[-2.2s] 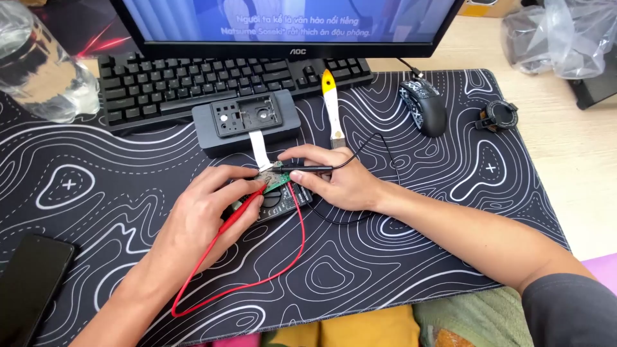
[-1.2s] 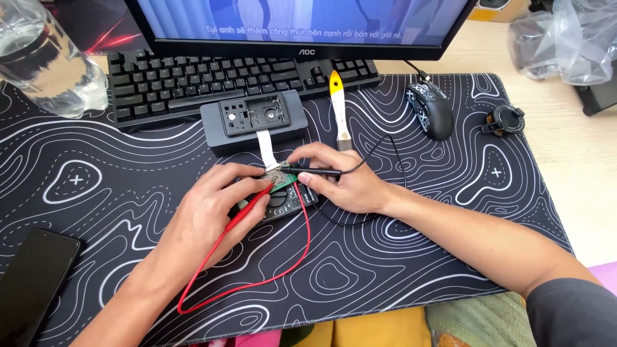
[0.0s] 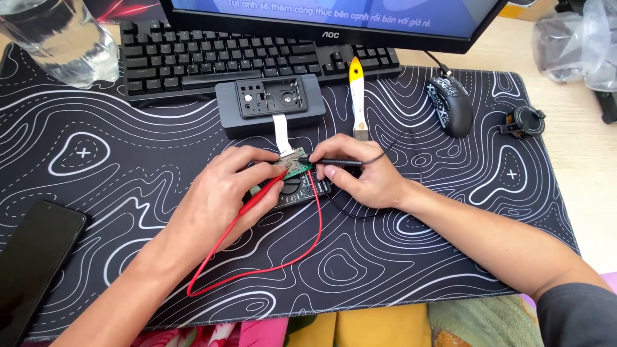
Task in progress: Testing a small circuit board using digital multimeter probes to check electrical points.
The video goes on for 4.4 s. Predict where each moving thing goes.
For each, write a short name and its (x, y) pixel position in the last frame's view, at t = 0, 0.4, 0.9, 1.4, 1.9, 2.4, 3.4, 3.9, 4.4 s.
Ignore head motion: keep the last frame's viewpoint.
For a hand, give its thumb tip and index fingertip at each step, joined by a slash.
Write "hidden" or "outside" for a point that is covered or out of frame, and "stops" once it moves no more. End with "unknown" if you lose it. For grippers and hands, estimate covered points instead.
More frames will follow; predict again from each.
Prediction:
right hand: (324, 167)/(312, 159) (322, 160)/(313, 151) (316, 167)/(303, 155) (316, 164)/(303, 153) (316, 161)/(305, 149) (318, 160)/(309, 146) (321, 157)/(312, 145) (320, 156)/(311, 144) (319, 156)/(314, 150)

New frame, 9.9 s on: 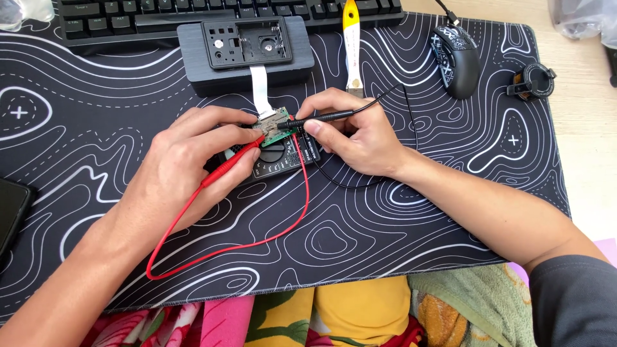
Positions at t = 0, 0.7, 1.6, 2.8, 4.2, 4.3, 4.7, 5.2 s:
black multimeter probe: (319, 119) (320, 118) (317, 101) (313, 97) stops
right hand: (310, 123)/(301, 116) (309, 123)/(303, 118) (284, 107)/(282, 113) (286, 100)/(284, 109) stops

